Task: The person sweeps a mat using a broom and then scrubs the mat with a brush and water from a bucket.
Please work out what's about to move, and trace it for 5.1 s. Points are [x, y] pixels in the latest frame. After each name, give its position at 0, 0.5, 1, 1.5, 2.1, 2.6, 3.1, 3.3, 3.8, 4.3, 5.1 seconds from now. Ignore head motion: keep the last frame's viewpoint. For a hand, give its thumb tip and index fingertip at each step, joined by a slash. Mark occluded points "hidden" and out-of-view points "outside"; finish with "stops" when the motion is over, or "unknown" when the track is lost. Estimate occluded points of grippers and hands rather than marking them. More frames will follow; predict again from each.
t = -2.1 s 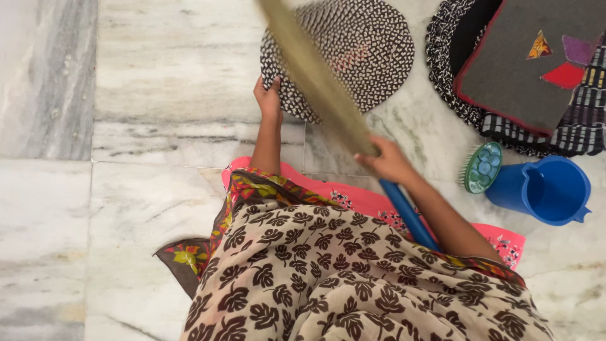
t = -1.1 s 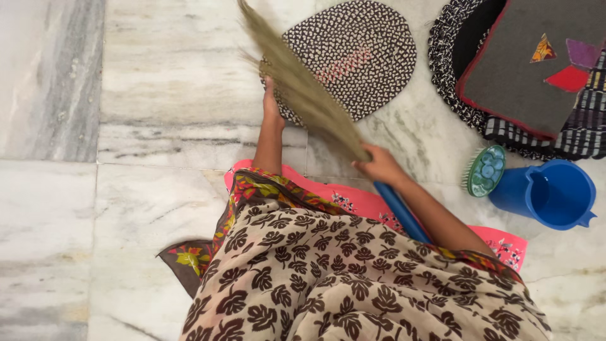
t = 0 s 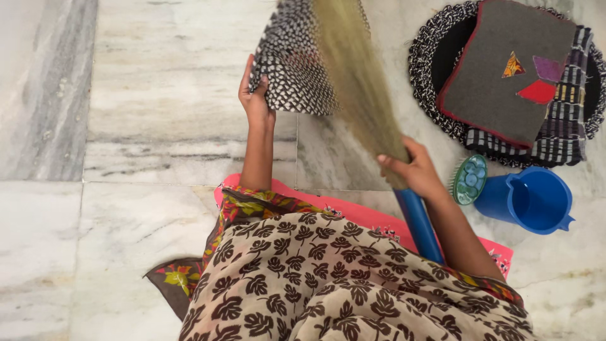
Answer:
oval braided black-and-white mat: [298, 59] [294, 56] [293, 55] [275, 33] [316, 36] [302, 70] [300, 70] [297, 69] [313, 62] [297, 66] [304, 66]
grass broom with blue handle: [379, 133] [388, 134] [378, 129] [357, 138] [424, 117] [376, 120] [387, 119] [363, 122] [387, 115] [383, 119] [379, 123]
left hand: [269, 78]/[253, 56] [255, 67]/[233, 43] [258, 69]/[232, 43] [252, 17]/outside [289, 59]/[316, 37] [270, 114]/[250, 91] [280, 106]/[272, 105] [287, 120]/[262, 102] [265, 114]/[274, 90] [270, 115]/[256, 93] [262, 99]/[250, 74]
right hand: [380, 160]/[381, 145] [385, 151]/[388, 142] [376, 147]/[378, 140] [360, 158]/[363, 146] [417, 127]/[420, 119] [373, 141]/[376, 134] [381, 142]/[387, 136] [363, 148]/[366, 139] [382, 138]/[387, 131] [381, 139]/[382, 130] [379, 145]/[383, 138]

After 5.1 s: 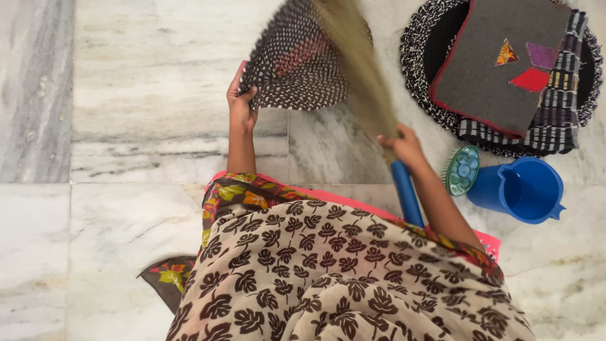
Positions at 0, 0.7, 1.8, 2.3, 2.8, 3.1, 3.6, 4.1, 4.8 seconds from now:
oval braided black-and-white mat: [301, 57] [301, 68] [297, 61] [285, 65] [293, 57] [298, 63] [297, 62] [292, 73] [285, 82]
grass broom with blue handle: [379, 116] [370, 119] [355, 130] [351, 137] [371, 123] [369, 122] [382, 118] [349, 130] [350, 132]
left hand: [258, 91]/[246, 65] [261, 99]/[253, 86] [269, 85]/[253, 54] [267, 82]/[242, 49] [262, 86]/[239, 54] [263, 90]/[244, 59] [262, 91]/[242, 59] [250, 107]/[243, 91] [235, 108]/[231, 96]
right hand: [379, 138]/[383, 132] [372, 148]/[380, 138] [361, 156]/[363, 144] [358, 164]/[358, 153] [369, 151]/[373, 141] [366, 149]/[376, 136] [378, 141]/[391, 129] [357, 156]/[363, 147] [356, 161]/[364, 145]

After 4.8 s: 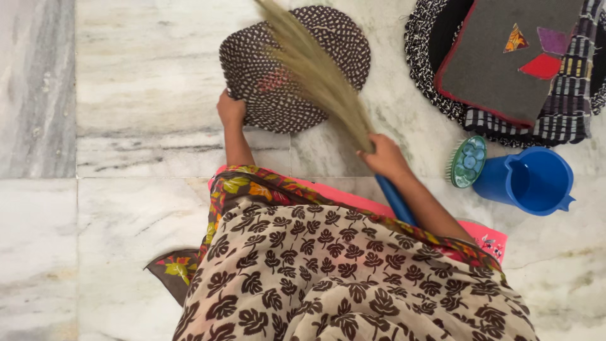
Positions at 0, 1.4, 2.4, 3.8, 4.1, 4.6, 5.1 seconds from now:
oval braided black-and-white mat: [288, 72] [319, 71] [337, 67] [332, 82] [335, 76] [337, 78] [330, 75]
grass broom with blue handle: [353, 123] [371, 118] [351, 126] [381, 123] [410, 114] [411, 110] [386, 123]
left hand: [237, 100]/[233, 88] [273, 98]/[267, 88] [276, 104]/[266, 90] [295, 117]/[315, 110] [289, 119]/[308, 111] [298, 127]/[305, 115] [314, 115]/[315, 106]
right hand: [360, 153]/[368, 137] [373, 145]/[379, 135] [362, 155]/[369, 141] [383, 147]/[387, 139] [400, 138]/[408, 130] [403, 136]/[417, 125] [381, 148]/[394, 136]

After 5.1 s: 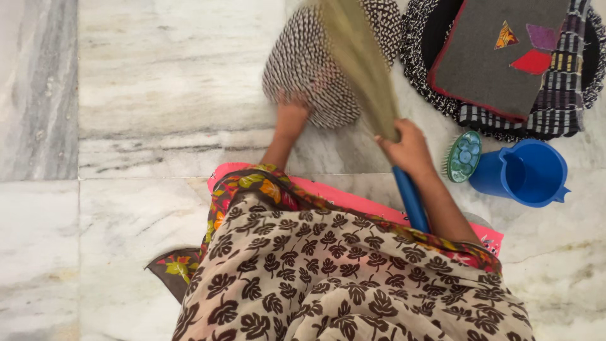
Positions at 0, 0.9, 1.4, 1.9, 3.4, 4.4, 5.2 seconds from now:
oval braided black-and-white mat: [324, 66] [297, 47] [312, 61] [310, 68] [315, 72] stops
grass broom with blue handle: [381, 114] [394, 110] [443, 90] [427, 100] [532, 142] [562, 239] [526, 231]
left hand: [311, 109]/[312, 100] [259, 83]/[251, 73] [276, 92]/[268, 84] [276, 104]/[269, 96] [533, 133]/[526, 121] [537, 230]/[541, 214] [517, 221]/[498, 219]
right hand: [377, 138]/[389, 126] [391, 139]/[400, 129] [434, 111]/[445, 87] [421, 130]/[429, 102] [511, 180]/[547, 154] [538, 249]/[577, 242] [498, 241]/[531, 231]

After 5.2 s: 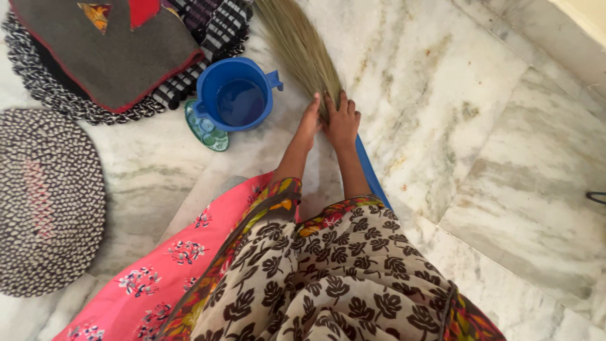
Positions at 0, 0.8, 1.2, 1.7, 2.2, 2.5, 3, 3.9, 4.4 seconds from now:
oval braided black-and-white mat: [38, 201] [38, 201] [38, 201] [38, 201] [4, 212] [41, 216] [26, 224] stops
grass broom with blue handle: [328, 95] [302, 102] stops
green and blue oval scrub brush: [206, 128] [206, 128] [206, 128] [206, 128] [206, 128] [206, 128] [206, 128] [206, 128] [151, 156]
left hand: [316, 96]/[317, 100] [146, 170]/[151, 153] outside [22, 285]/[14, 285] [40, 267]/[29, 267] [94, 242]/[56, 241] [130, 240]/[91, 225] [132, 234]/[97, 219] [129, 234]/[92, 220]
right hand: [325, 123]/[328, 94] [146, 118]/[120, 112] outside/[0, 234] [107, 231]/[86, 229] [92, 218]/[81, 217] [131, 222]/[130, 221] [146, 135]/[131, 106] [158, 120]/[157, 100] [154, 144]/[132, 156]

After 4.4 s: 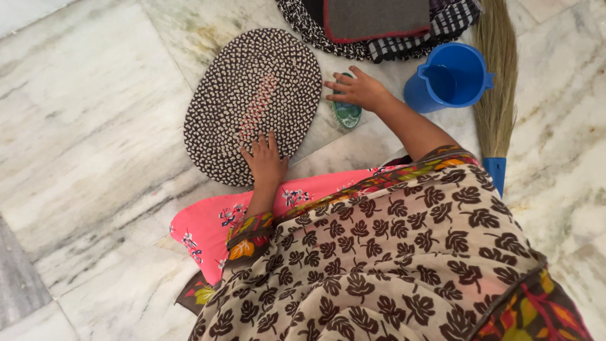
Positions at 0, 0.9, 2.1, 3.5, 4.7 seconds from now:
green and blue oval scrub brush: [347, 104] [396, 14] [420, 88] [462, 82] [462, 77]
left hand: [285, 159]/[268, 132] [288, 162]/[274, 139] [281, 154]/[274, 138] [288, 151]/[284, 139] [421, 82]/[401, 61]
right hand: [351, 95]/[326, 95] [396, 43]/outside [421, 103]/[446, 69] [457, 91]/[503, 68] [463, 82]/[516, 59]

